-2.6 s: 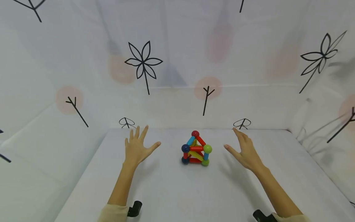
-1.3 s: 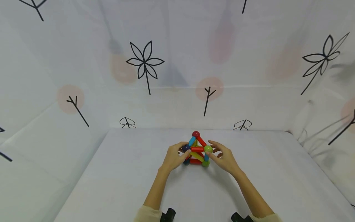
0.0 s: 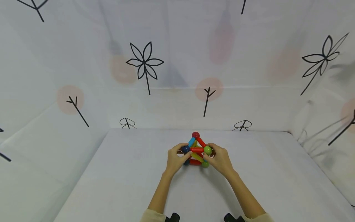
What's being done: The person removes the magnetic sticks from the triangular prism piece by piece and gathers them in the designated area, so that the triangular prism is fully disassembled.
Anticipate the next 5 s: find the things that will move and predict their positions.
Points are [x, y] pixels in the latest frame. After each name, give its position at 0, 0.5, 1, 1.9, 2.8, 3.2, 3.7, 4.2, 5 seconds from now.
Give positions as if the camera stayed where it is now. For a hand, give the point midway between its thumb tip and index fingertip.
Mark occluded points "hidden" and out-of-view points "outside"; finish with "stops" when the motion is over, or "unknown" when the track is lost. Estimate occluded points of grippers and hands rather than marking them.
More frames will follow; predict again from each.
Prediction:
right hand: [210, 151] [211, 152] [211, 152] [212, 151] [211, 151] [211, 150] [214, 148] [215, 149] [218, 149]

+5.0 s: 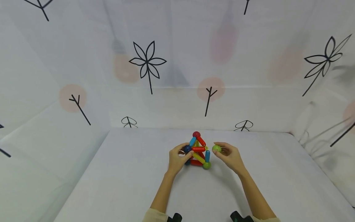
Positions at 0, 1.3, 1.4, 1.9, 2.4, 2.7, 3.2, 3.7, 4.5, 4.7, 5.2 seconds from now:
green magnetic ball: [216, 149] [219, 148] [220, 148] [217, 143] [216, 140] stops
right hand: [220, 149] [224, 148] [224, 147] [222, 142] [222, 139] [222, 138] [222, 137] [223, 138] [226, 144] [224, 145] [212, 145]

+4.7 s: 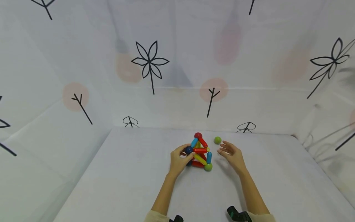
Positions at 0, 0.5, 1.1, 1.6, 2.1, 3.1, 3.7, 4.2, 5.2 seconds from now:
magnetic stick-and-ball prism: [199, 153] [199, 153] [199, 153] [199, 152] [199, 153] [199, 158] [199, 158] [199, 158] [199, 165]
left hand: [198, 149] [198, 149] [198, 149] [198, 149] [198, 150] [192, 152] [197, 140] [201, 140] [200, 146]
right hand: [226, 146] [214, 146] [208, 144] [210, 141] [215, 139] [215, 140] [216, 141] [216, 141] [212, 146]

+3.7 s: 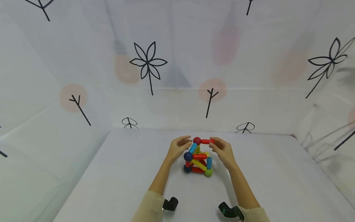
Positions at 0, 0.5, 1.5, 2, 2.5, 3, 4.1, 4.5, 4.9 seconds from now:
magnetic stick-and-ball prism: [198, 158] [198, 159] [198, 166] stops
short red magnetic stick: [207, 142] [208, 141] [204, 147] [204, 148] [209, 146] [219, 147] [238, 141] stops
right hand: [215, 141] [215, 141] [211, 146] [212, 148] [217, 147] [227, 148] [247, 142] stops

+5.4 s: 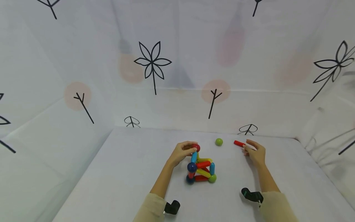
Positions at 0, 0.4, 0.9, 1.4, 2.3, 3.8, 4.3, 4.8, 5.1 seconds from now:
right hand: [252, 143] [245, 147] [236, 153] [223, 159] [209, 165] [215, 158] [218, 157] [221, 156] [221, 157]

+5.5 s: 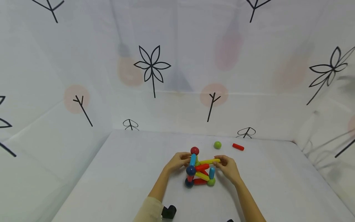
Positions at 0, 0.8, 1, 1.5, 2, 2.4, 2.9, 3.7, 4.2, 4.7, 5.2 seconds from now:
long yellow magnetic stick: [210, 162] [209, 162] [209, 162] [212, 161] [231, 157] [249, 155] [260, 155] [261, 151] stops
left hand: [197, 158] [200, 165] [200, 164] stops
right hand: [220, 161] [220, 162] [220, 163] [221, 162] [242, 158] [262, 156] [270, 157] [273, 153] [277, 152] [265, 157] [246, 163]

